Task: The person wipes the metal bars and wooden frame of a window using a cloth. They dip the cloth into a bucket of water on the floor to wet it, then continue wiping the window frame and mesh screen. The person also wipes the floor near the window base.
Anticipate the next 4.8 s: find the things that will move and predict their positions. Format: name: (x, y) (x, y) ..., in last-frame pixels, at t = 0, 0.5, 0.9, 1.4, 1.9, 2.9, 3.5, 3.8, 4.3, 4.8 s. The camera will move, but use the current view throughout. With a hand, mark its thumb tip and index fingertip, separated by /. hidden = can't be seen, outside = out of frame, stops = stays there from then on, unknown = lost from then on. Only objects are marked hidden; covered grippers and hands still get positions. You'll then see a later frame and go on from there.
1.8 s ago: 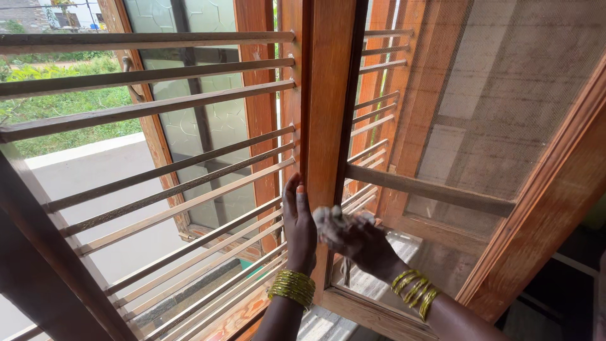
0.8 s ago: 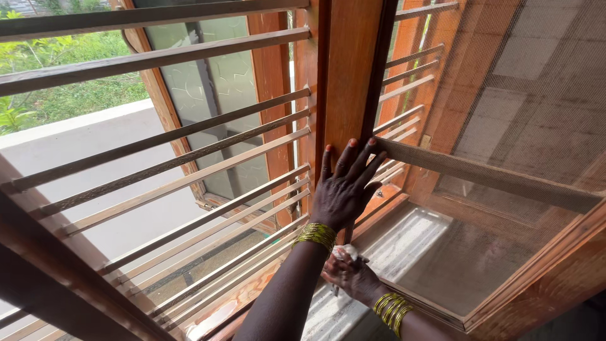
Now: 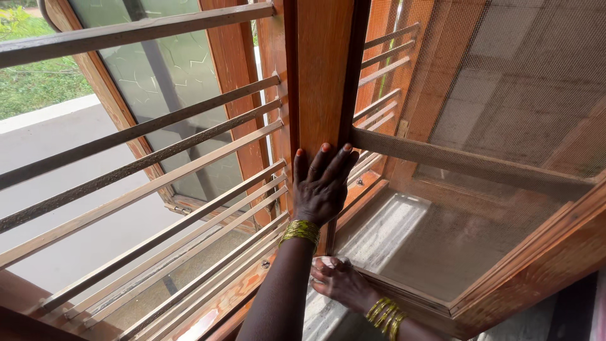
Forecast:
grey-white cleaning cloth: (328, 263) (391, 294) (340, 273) (417, 300) (415, 299) (429, 313) (475, 284) (449, 301) outside (495, 202)
wood-framed mesh screen shutter: (464, 163) (459, 160) (458, 161) (445, 152) (443, 150) (433, 152) (440, 148) (436, 145) (427, 136) (443, 134)
left hand: (342, 176)/(356, 153) (338, 178)/(351, 155) (339, 181)/(353, 158) (359, 199)/(358, 175) (354, 203)/(358, 182) (345, 202)/(350, 186) (350, 202)/(357, 186) (349, 204)/(357, 187) (350, 202)/(359, 184) (468, 148)/(478, 102)
right hand: (329, 291)/(321, 285) (394, 318)/(381, 308) (346, 293)/(333, 282) (420, 320)/(406, 309) (421, 321)/(407, 308) (435, 332)/(425, 324) (466, 290)/(491, 289) (451, 299)/(472, 304) outside (484, 221)/(509, 205)

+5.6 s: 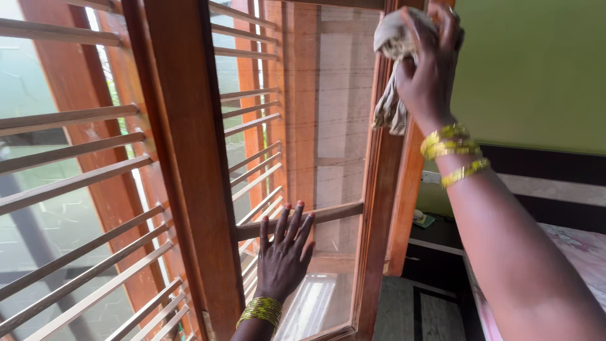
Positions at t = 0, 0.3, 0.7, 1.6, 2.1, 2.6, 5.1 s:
grey-white cleaning cloth: (398, 52) (368, 124) (378, 36) (358, 204) (366, 209) (258, 113) (179, 134)
wood-framed mesh screen shutter: (303, 216) (304, 213) (306, 222) (301, 217) (300, 212) (303, 212) (288, 221)
left hand: (314, 243)/(310, 212) (301, 243)/(300, 217) (298, 231)/(296, 201) (295, 246)/(292, 215) (260, 258)/(262, 228) (242, 252)/(251, 224) (239, 274)/(247, 247)
right hand: (403, 67)/(404, 28) (377, 126)/(372, 103) (390, 42)/(389, 3) (362, 218)/(362, 193) (368, 221)/(373, 198) (264, 137)/(265, 106) (168, 79)/(165, 66)

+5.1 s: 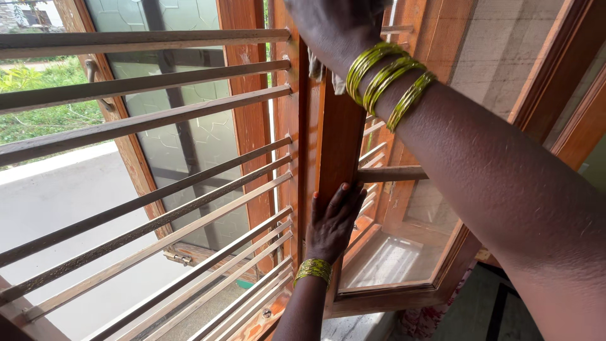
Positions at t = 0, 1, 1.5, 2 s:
grey-white cleaning cloth: (324, 68) (311, 259) (312, 281) (320, 305)
left hand: (351, 215)/(363, 192) (269, 280)/(273, 261) (277, 290)/(280, 266) (276, 303)/(293, 277)
right hand: (326, 6)/outside (302, 282)/(290, 257) (306, 301)/(288, 285) (311, 327)/(308, 315)

